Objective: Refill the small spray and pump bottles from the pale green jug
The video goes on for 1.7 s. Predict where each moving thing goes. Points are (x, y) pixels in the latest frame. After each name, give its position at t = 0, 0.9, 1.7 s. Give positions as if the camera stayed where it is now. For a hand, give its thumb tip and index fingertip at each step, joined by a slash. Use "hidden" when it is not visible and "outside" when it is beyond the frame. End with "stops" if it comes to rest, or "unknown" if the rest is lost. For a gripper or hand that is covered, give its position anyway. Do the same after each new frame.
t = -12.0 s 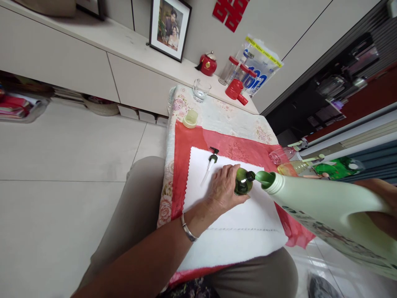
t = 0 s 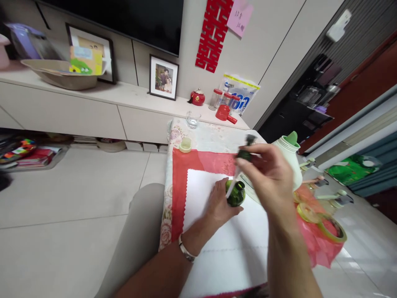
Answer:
black pump head with white tube: (244, 155) (249, 181) (244, 183)
right hand: (237, 158)/(245, 150) (244, 186)/(246, 176) (240, 190)/(242, 177)

